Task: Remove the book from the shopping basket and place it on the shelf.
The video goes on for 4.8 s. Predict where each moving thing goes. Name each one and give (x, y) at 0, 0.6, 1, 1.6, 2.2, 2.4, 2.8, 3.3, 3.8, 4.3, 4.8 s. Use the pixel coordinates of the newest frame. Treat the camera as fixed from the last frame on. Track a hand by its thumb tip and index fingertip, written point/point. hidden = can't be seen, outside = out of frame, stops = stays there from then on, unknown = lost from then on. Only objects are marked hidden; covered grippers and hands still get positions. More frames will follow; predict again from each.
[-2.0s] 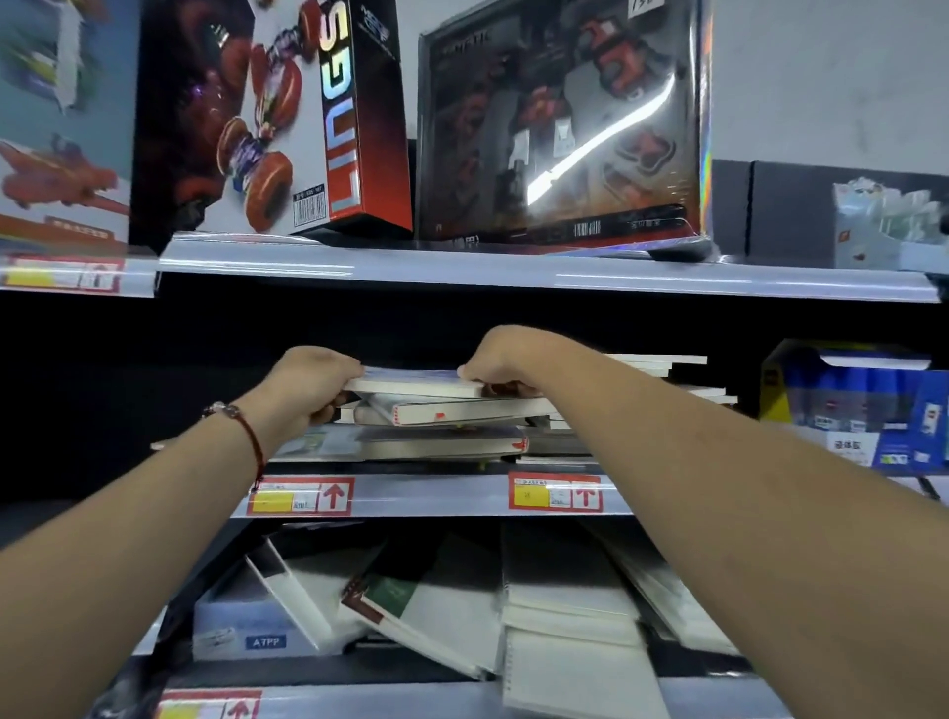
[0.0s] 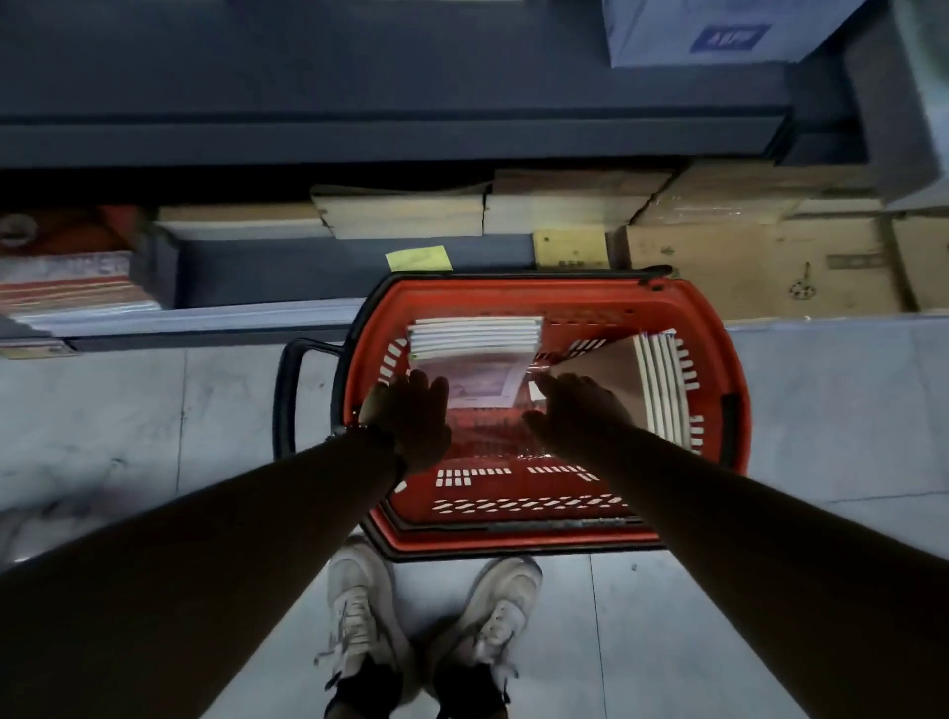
purple PAINTING book: (472, 378) (483, 392) (491, 419) (462, 411) hidden hidden hidden hidden hidden hidden hidden
left hand: (444, 416)/(437, 371) (429, 399)/(434, 390) (447, 421)/(457, 405) (367, 379)/(373, 368) unknown
right hand: (524, 407)/(531, 371) (514, 411)/(516, 370) (521, 433)/(528, 418) (553, 430)/(544, 426) unknown

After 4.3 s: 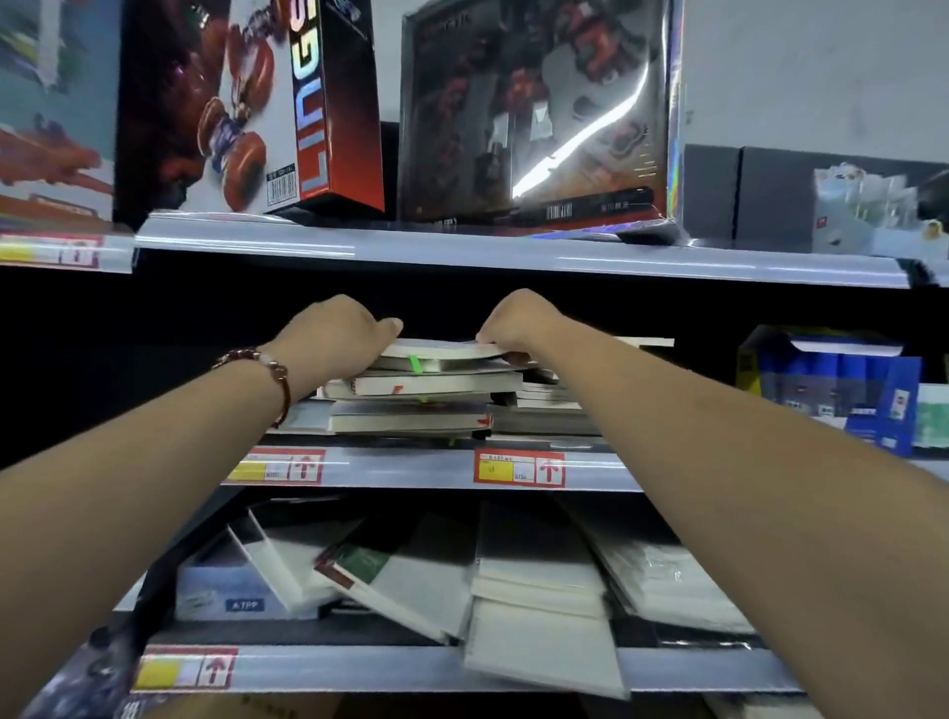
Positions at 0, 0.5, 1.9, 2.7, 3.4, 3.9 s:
purple PAINTING book: (440, 351) (423, 345) stops
left hand: (401, 317)/(362, 357) (380, 302)/(360, 342) outside outside outside outside
right hand: (479, 338)/(494, 346) (467, 325)/(496, 349) outside outside outside outside

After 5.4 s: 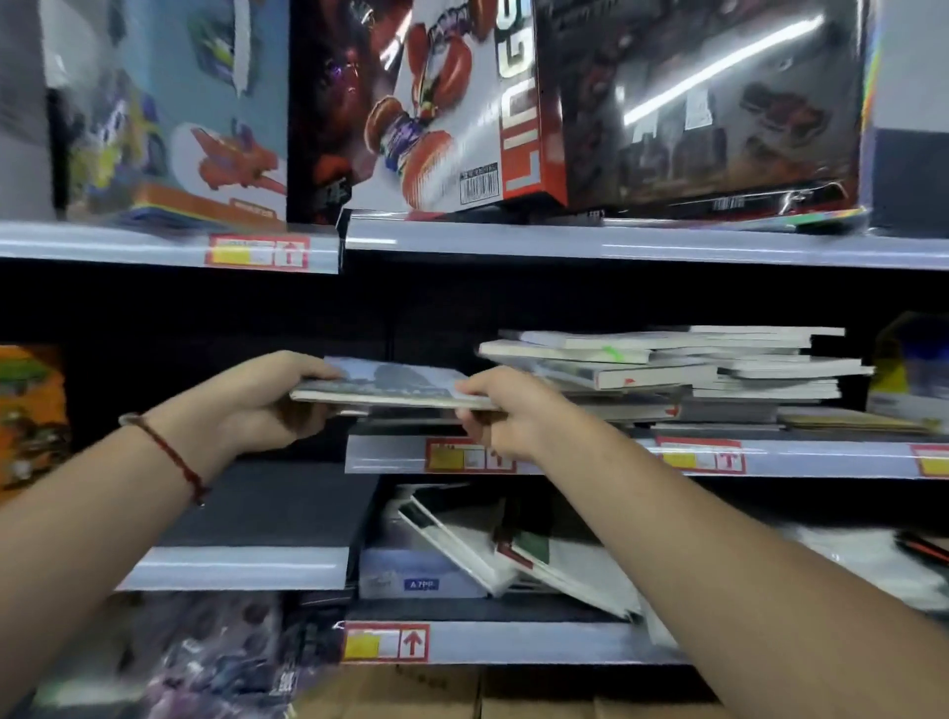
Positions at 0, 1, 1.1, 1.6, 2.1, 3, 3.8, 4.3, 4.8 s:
SHUANGTASI pagoda book: (394, 384) (410, 405) stops
left hand: (340, 381)/(343, 384) (317, 437)/(321, 466) (355, 555)/(353, 583) outside outside outside outside outside outside
right hand: (456, 393)/(459, 395) (471, 454)/(490, 433) (502, 537)/(510, 511) outside outside outside outside outside outside

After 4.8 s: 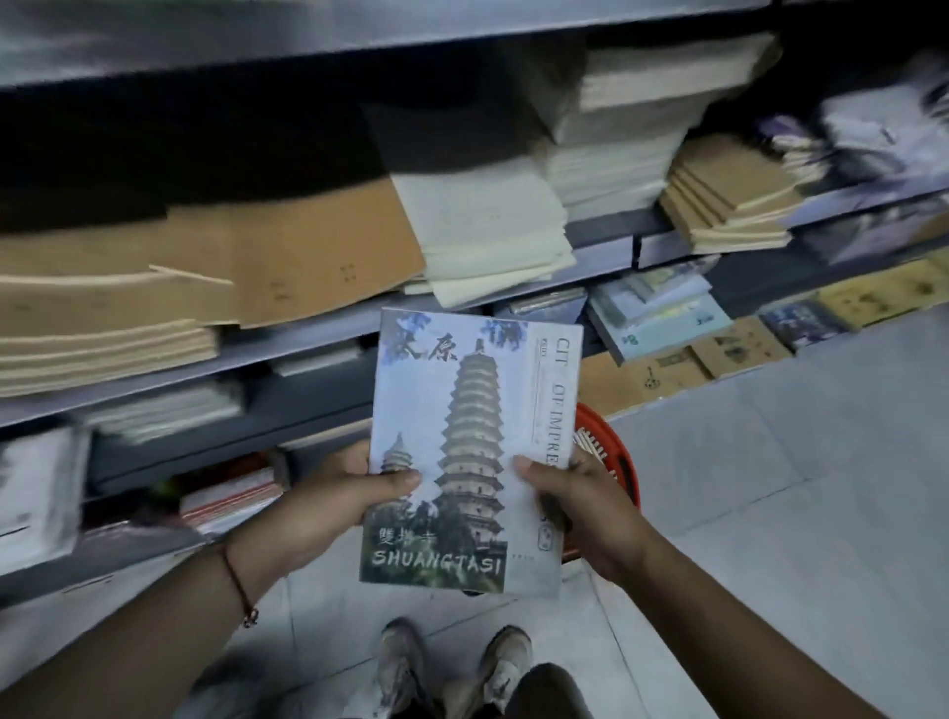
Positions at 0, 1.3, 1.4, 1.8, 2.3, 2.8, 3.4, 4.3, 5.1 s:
ZHONGLOU bell tower book: (478, 470) (478, 470) (478, 470) (478, 470) (478, 470) (478, 470) (478, 470) (478, 470) (496, 492)

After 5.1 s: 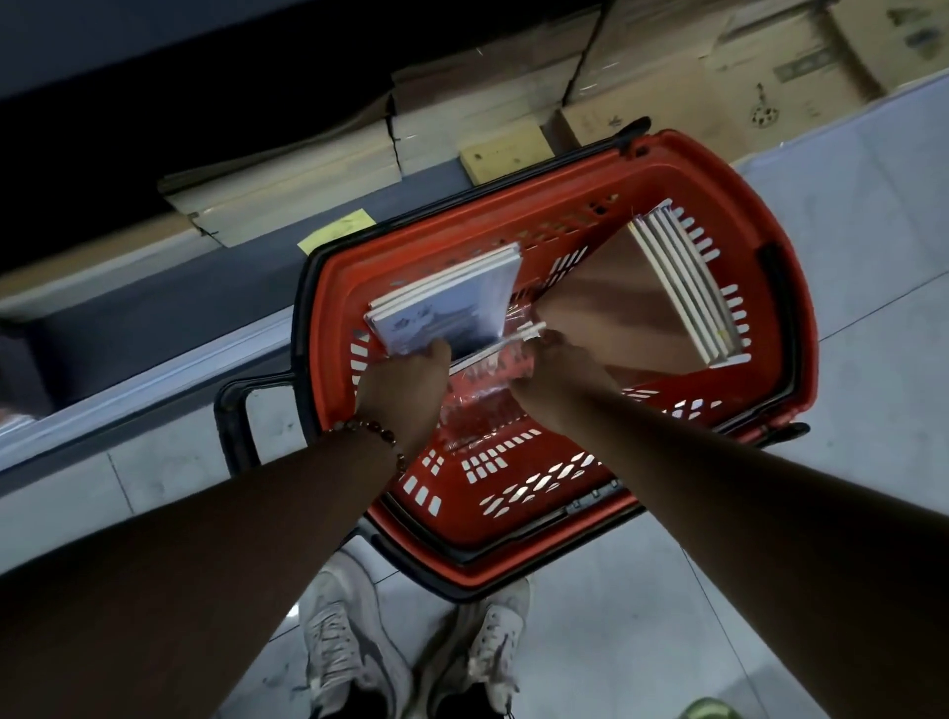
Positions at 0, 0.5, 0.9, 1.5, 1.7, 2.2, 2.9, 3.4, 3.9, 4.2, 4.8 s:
ZHONGLOU bell tower book: (489, 356) (493, 370) (567, 350) hidden hidden hidden hidden hidden hidden hidden hidden
left hand: (421, 371)/(434, 341) (428, 356)/(428, 350) (400, 164)/(345, 240) unknown
right hand: (516, 378)/(522, 350) (546, 378)/(563, 336) (746, 392)/(740, 307) unknown

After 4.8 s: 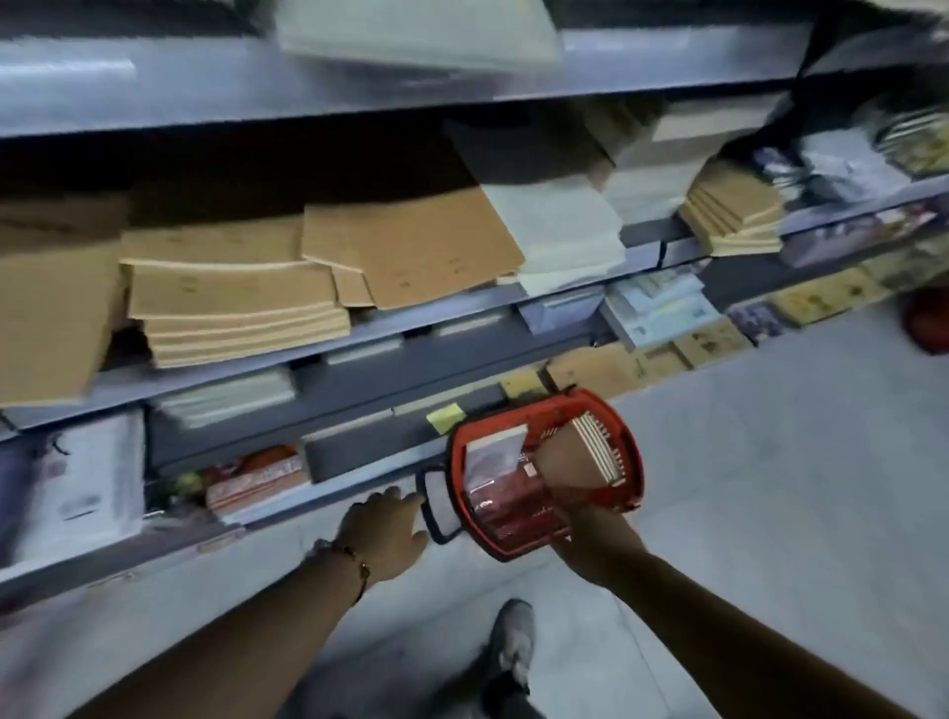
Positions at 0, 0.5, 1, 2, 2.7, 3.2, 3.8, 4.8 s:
ZHONGLOU bell tower book: (494, 458) (494, 458) (503, 454) (511, 468) (592, 394) (607, 236) hidden hidden
left hand: (431, 529)/(423, 493) (494, 481)/(493, 471) (485, 470)/(476, 451) (487, 464)/(489, 456) (543, 376)/(544, 368) (617, 358)/(599, 322) unknown
right hand: (547, 519)/(544, 501) (548, 464)/(551, 466) (527, 466)/(525, 450) (538, 480)/(551, 459) (654, 406)/(640, 408) (755, 246)/(710, 236) unknown

